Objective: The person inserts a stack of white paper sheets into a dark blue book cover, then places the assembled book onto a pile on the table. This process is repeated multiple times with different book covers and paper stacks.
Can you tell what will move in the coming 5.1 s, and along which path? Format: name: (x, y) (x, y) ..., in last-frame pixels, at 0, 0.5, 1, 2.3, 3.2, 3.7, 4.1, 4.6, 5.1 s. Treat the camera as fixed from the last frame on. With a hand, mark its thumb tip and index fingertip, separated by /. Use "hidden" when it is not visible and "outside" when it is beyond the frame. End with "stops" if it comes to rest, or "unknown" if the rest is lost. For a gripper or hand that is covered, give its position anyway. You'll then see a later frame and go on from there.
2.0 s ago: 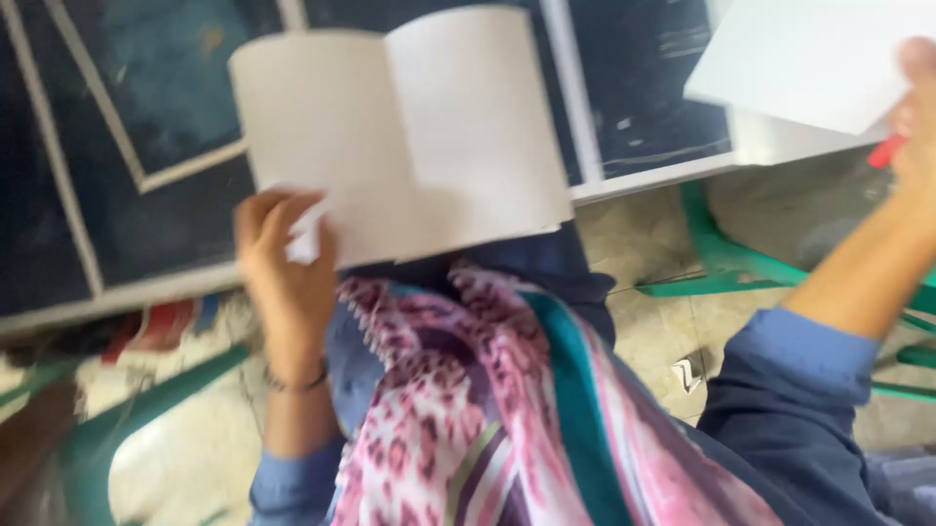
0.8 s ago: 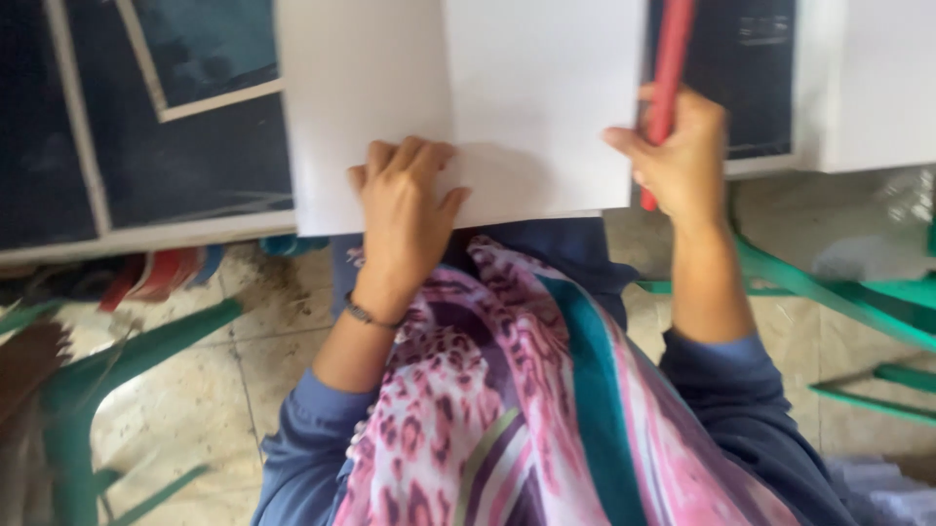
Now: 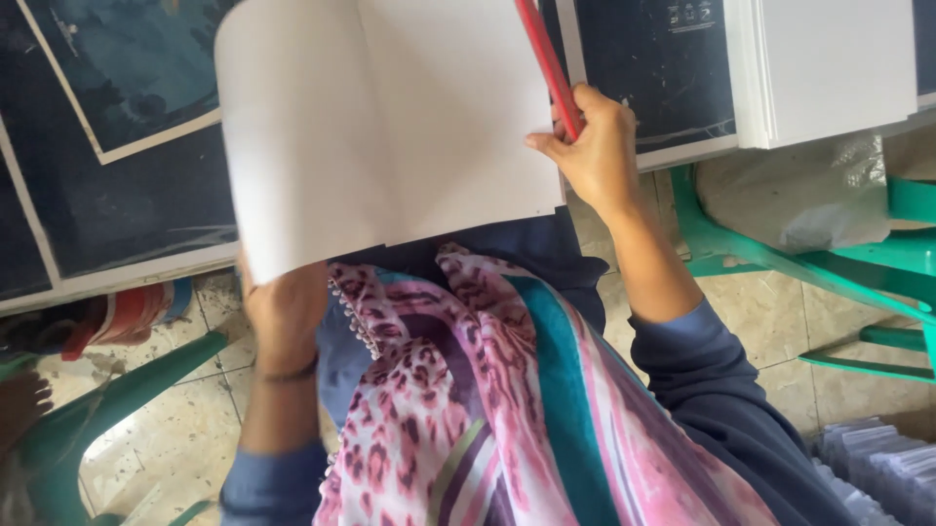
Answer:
red folding stick: (547, 61) (526, 118) (376, 122) (426, 155) (630, 42) (767, 5) outside (696, 79) (630, 82)
blue and white printed cover: (373, 124) (441, 102) (444, 121) (437, 122) hidden hidden hidden hidden hidden
blue and white printed cover: (132, 61) (132, 61) (132, 61) (148, 63) (410, 105) (406, 118) (404, 119) (369, 131) (392, 125)
white paper insert: hidden hidden hidden (765, 65) (765, 65) (765, 65) (865, 40) hidden (408, 143)
left hand: (332, 268)/(286, 210) (497, 202)/(490, 138) (512, 244)/(537, 210) (100, 144)/(96, 152) (250, 206)/(258, 185) (274, 251)/(285, 234) (283, 221)/(279, 201) (445, 198)/(435, 194) (431, 204)/(411, 191)
right hand: (524, 141)/(556, 124) (521, 187)/(548, 152) (367, 115)/(368, 127) (441, 201)/(453, 172) (585, 119)/(596, 92) (716, 70)/(748, 60) (853, 25)/outside (613, 118)/(641, 87) (568, 127)/(588, 103)

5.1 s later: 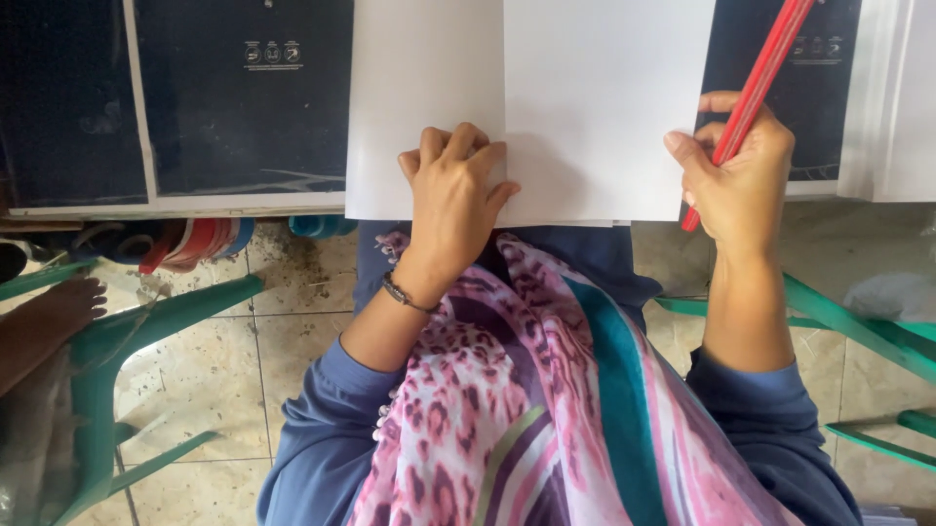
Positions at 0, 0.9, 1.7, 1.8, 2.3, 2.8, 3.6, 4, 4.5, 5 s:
red folding stick: (750, 99) (656, 70) (624, 130) (625, 129) (554, 93) (477, 91) (715, 43) (607, 13) outside (592, 48)
blue and white printed cover: (490, 99) (460, 97) (537, 98) (539, 98) (548, 90) stops
blue and white printed cover: hidden hidden hidden hidden hidden hidden outside (304, 16) (327, 80) (518, 17)
white paper insert: (603, 102) (631, 99) hidden hidden hidden hidden hidden hidden hidden hidden
left hand: (512, 185)/(497, 168) (371, 204)/(363, 154) (574, 211)/(591, 150) (574, 213)/(591, 152) (598, 210)/(606, 180) (505, 165)/(526, 156) outside (274, 102)/(257, 98) (247, 169)/(228, 163) (549, 145)/(563, 119)
right hand: (670, 134)/(698, 113) (615, 140)/(648, 132) (596, 210)/(632, 177) (596, 210)/(631, 177) (611, 126)/(563, 97) (488, 88)/(517, 115) (720, 90)/(715, 77) (575, 96)/(608, 50) outside (546, 155)/(571, 113)

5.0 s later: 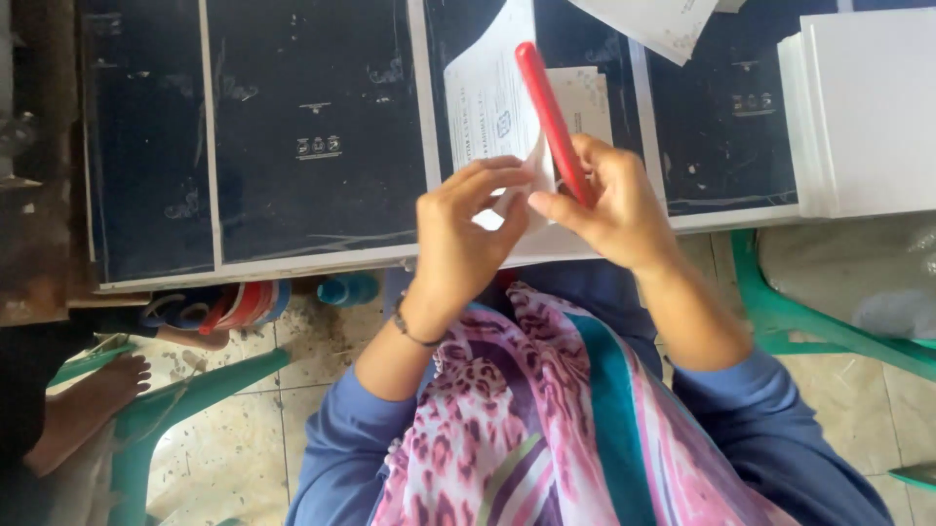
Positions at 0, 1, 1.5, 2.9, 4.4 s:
red folding stick: (556, 126) outside (864, 218) (649, 138) (500, 244)
blue and white printed cover: (497, 110) (498, 168) (495, 160) (480, 164) (536, 157)
white paper insert: (877, 111) (892, 134) (755, 142) (568, 148) hidden
left hand: (529, 197)/(535, 176) (371, 228)/(369, 201) (518, 203)/(520, 184) (502, 232)/(505, 216) (571, 299)/(571, 288)
right hand: (531, 207)/(547, 173) (919, 132)/outside (837, 175)/(872, 185) (611, 191)/(641, 184) (491, 249)/(472, 240)

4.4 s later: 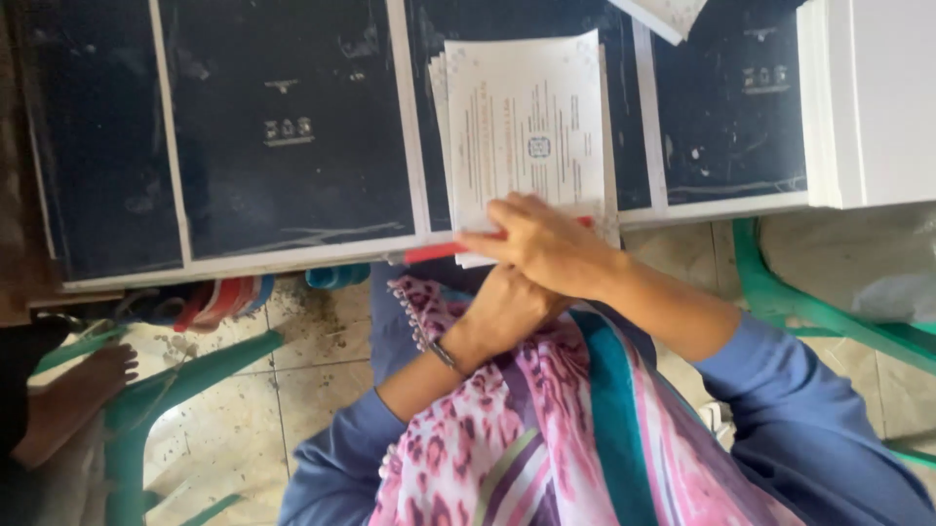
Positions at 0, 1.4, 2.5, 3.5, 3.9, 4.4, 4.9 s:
red folding stick: (490, 241) (749, 45) outside (693, 145) (688, 138) (647, 128) (648, 137)
blue and white printed cover: (661, 15) (643, 12) (480, 153) (470, 149) (475, 150) (458, 154) (526, 144)
white paper insert: (895, 95) (895, 95) (931, 112) (567, 145) (569, 145) (555, 146) hidden
left hand: (565, 292)/(566, 281) (632, 92)/(636, 81) (337, 241)/(327, 251) (487, 234)/(483, 206) (489, 238)/(486, 209) (431, 300)/(436, 267) (521, 219)/(551, 195)
right hand: (480, 246)/(460, 236) (689, 116)/(726, 87) outside (632, 176)/(654, 165) (634, 177)/(652, 159) (612, 182)/(639, 177) (618, 160)/(620, 192)

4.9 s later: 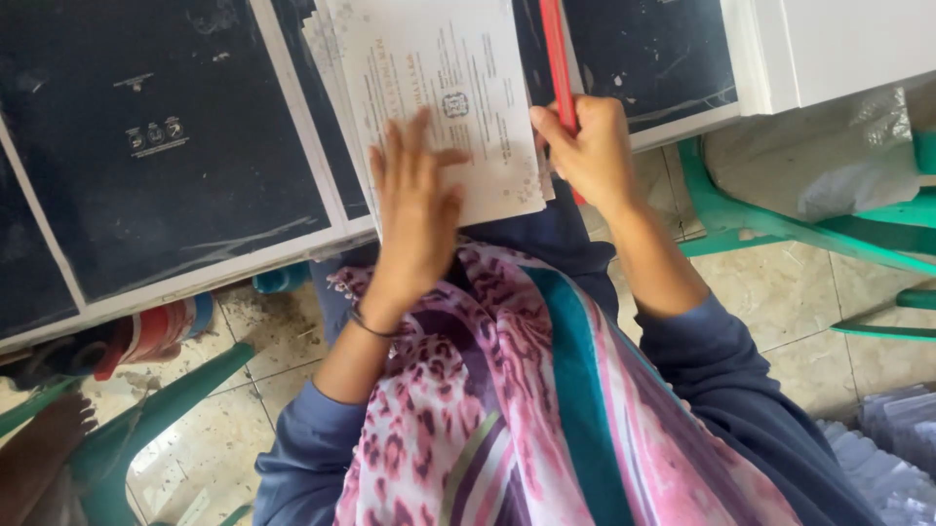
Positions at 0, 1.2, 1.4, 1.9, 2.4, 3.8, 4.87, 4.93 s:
red folding stick: (560, 80) outside (392, 143) (579, 28) (655, 15) (547, 75) outside outside
blue and white printed cover: (436, 110) (352, 102) outside stops
blue and white printed cover: outside outside outside outside outside (386, 86) (384, 117) (378, 117)
white paper insert: (863, 44) (863, 44) (863, 44) (863, 44) (863, 44) (863, 44) outside outside
left hand: (443, 194)/(467, 163) (497, 247)/(507, 206) (332, 82)/(349, 79) outside outside (274, 215)/(257, 194) (281, 219)/(265, 190) (285, 215)/(273, 187)
right hand: (534, 111)/(542, 146) outside (434, 155)/(375, 142) (614, 65)/(597, 24) (669, 57)/(670, 26) (547, 99)/(562, 65) outside outside

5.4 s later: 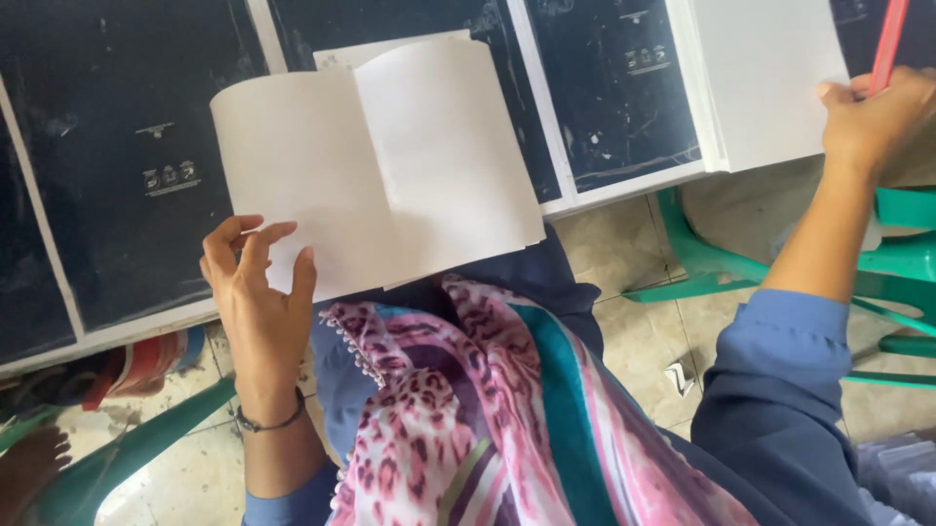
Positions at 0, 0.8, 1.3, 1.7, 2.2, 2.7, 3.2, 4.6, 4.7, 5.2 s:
red folding stick: (888, 44) (606, 139) (568, 129) (538, 117) (514, 129) (517, 165) (515, 147) (545, 79) (543, 73) (576, 59)
blue and white printed cover: (377, 168) (342, 185) (369, 174) (374, 174) (365, 182) (429, 154) (434, 148) (431, 158) stops
white paper insert: (772, 76) (468, 167) (448, 163) (443, 157) (440, 164) hidden hidden hidden hidden hidden
left hand: (305, 251)/(294, 229) (403, 247)/(399, 215) (404, 254)/(393, 221) (398, 255)/(393, 229) (318, 307)/(283, 253) (486, 234)/(472, 176) (499, 267)/(490, 209) outside outside outside
right hand: (820, 87)/(847, 90) (542, 180)/(551, 130) (520, 177)/(531, 129) (512, 181)/(537, 159) (499, 185)/(534, 170) (500, 222)/(538, 200) (535, 185)/(540, 158) (571, 112)/(561, 77) (567, 107)/(559, 74) (569, 95)/(573, 110)

